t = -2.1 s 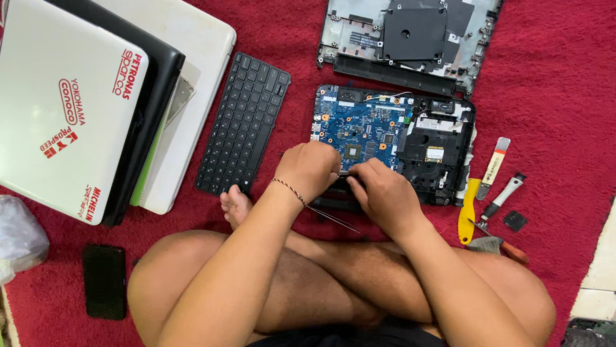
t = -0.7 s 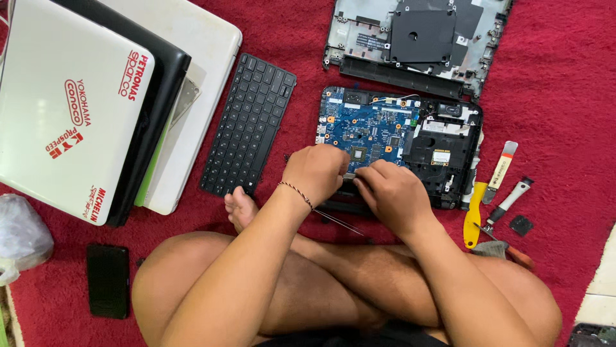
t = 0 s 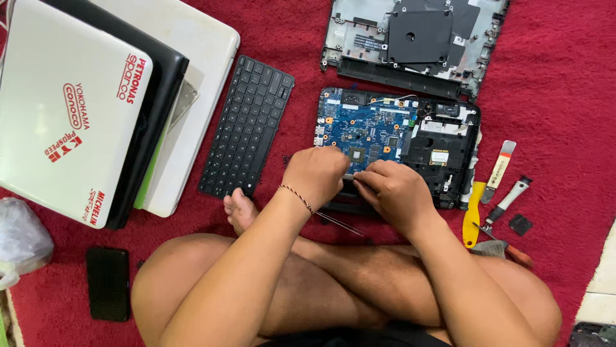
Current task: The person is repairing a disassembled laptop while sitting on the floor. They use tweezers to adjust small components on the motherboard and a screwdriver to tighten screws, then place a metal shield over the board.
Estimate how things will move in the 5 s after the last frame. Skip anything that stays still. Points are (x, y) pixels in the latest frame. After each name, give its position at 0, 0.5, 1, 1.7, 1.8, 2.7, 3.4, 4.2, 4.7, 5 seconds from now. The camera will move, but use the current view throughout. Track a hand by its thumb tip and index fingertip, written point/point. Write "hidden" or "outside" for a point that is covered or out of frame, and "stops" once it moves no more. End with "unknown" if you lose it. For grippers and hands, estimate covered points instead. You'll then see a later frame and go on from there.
long black laptop battery: (346, 207) (346, 207) (346, 207) (346, 207) (346, 207) (346, 207) (346, 207) (346, 207) (365, 200) (364, 192)
left hand: (335, 177)/(334, 173) (341, 180)/(336, 178) (335, 177)/(334, 175) (336, 176)/(335, 173) (337, 176)/(335, 172) (338, 162)/(338, 152) (340, 184)/(350, 163) (361, 180)/(368, 168) (342, 210)/(338, 203) (337, 203)/(339, 197)
right hand: (357, 181)/(359, 179) (356, 183)/(358, 181) (354, 180)/(360, 182) (355, 179)/(361, 181) (355, 178)/(360, 181) (358, 182)/(355, 183) (441, 168)/(436, 157) (387, 229)/(392, 218) (412, 243)/(408, 219) (409, 235)/(412, 219)

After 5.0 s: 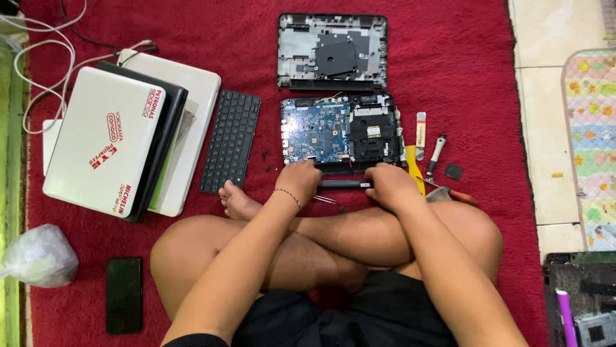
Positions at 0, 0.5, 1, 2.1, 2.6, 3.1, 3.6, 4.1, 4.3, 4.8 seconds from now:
long black laptop battery: (338, 184) (344, 164) (346, 169) stops
left hand: (312, 184)/(313, 181) (320, 171)/(320, 167) (324, 173)/(322, 173) (330, 169)/(325, 171) (336, 161)/(333, 164) (341, 167)/(339, 164) (341, 169)/(341, 165) (340, 164)/(338, 163) (338, 156)/(335, 156) (340, 157)/(336, 159)
right hand: (370, 191)/(370, 181) (377, 170)/(378, 158) (377, 174)/(377, 163) (359, 158)/(361, 145) (351, 163)/(351, 161) (351, 160)/(353, 159) (351, 161)/(354, 160) (350, 157)/(352, 153) (349, 158)/(352, 156) (349, 161)/(352, 160)

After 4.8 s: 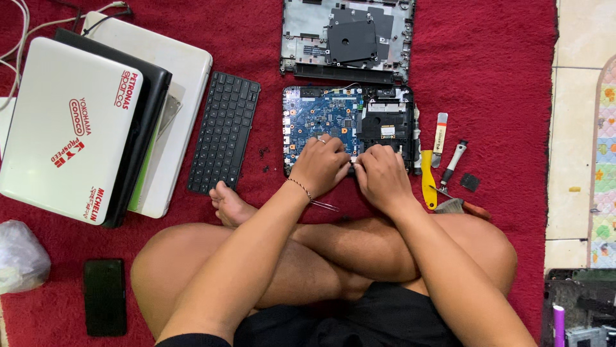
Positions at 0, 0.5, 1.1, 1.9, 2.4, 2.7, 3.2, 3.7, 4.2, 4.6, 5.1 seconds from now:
small wireless card with white label: (387, 131) (387, 131) (387, 131) (387, 131) (387, 131) (387, 131) (387, 131) (383, 131) (381, 130) (371, 145) (370, 152)
left hand: (348, 161)/(343, 163) (346, 169)/(344, 167) (345, 170)/(344, 168) (344, 170)/(345, 165) (343, 165)/(343, 164) (345, 162)/(344, 163) (336, 146)/(345, 133) (339, 157)/(347, 134) (336, 161)/(345, 137) (339, 163)/(348, 139) (343, 171)/(357, 147)
right hand: (357, 166)/(360, 164) (356, 166)/(360, 166) (358, 164)/(362, 163) (361, 160)/(362, 159) (354, 162)/(360, 161) (352, 163)/(358, 161) (402, 136)/(404, 117) (382, 137)/(394, 129) (376, 135)/(391, 127) (371, 149)/(374, 133) (371, 158)/(372, 144)

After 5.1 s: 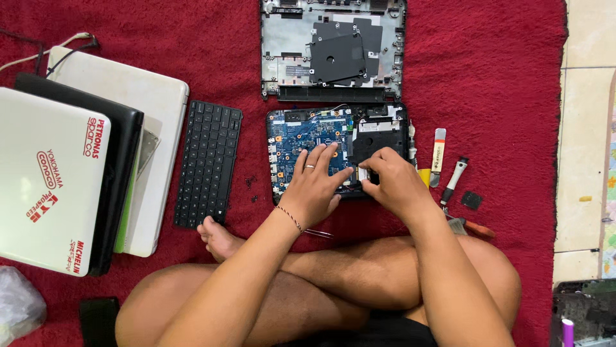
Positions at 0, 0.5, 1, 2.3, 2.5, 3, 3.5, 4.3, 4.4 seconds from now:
left hand: (336, 198)/(349, 172) (335, 197)/(349, 173) (334, 198)/(349, 174) (336, 196)/(348, 169) (335, 197)/(348, 170) (335, 197)/(348, 170) (335, 197)/(349, 170) (338, 205)/(360, 177) (337, 204)/(360, 178)

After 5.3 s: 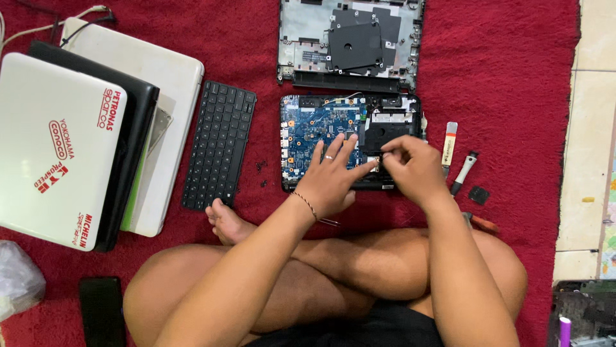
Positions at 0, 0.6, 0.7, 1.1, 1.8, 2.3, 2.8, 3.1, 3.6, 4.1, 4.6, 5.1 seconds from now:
black and grey screwdriver: hidden hidden hidden hidden hidden (451, 130) (342, 171) (356, 157) (393, 137) (409, 144) (404, 147) (403, 149)
left hand: (348, 194)/(372, 164) (301, 207)/(301, 158) (278, 198)/(277, 161) (264, 172)/(263, 169) (411, 224)/(412, 204) (340, 188)/(318, 194) (269, 173)/(274, 173) (272, 170)/(278, 168) (265, 161)/(262, 169) (322, 145)/(322, 161) (326, 144)/(330, 148) (329, 146)/(334, 143)
right hand: (385, 160)/(382, 152) (411, 147)/(412, 145) (396, 152)/(396, 150) (340, 196)/(340, 189) (433, 161)/(434, 150) (443, 152)/(447, 146) (344, 180)/(350, 170) (363, 162)/(369, 153) (400, 141)/(407, 135) (420, 143)/(430, 139) (416, 146)/(428, 143) (411, 146)/(426, 147)

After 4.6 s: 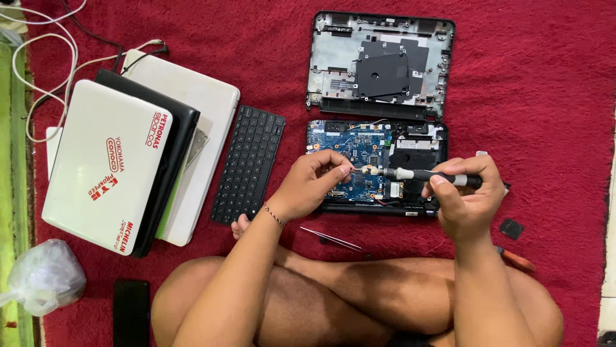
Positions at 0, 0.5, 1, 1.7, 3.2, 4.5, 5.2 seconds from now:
black and grey screwdriver: (424, 175) (423, 177) (422, 179) (450, 204) (444, 199) stops
left hand: (345, 169)/(350, 173) (349, 171)/(353, 168) (346, 174)/(350, 177) (377, 225)/(388, 202) (384, 210)/(390, 192) (382, 199)/(386, 194) (375, 220)/(394, 196)
right hand: (436, 174)/(448, 173) (431, 174)/(447, 176) (433, 178)/(448, 178) (447, 205)/(455, 201) (451, 199)/(456, 195) (455, 195)/(466, 196) (440, 201)/(447, 200)

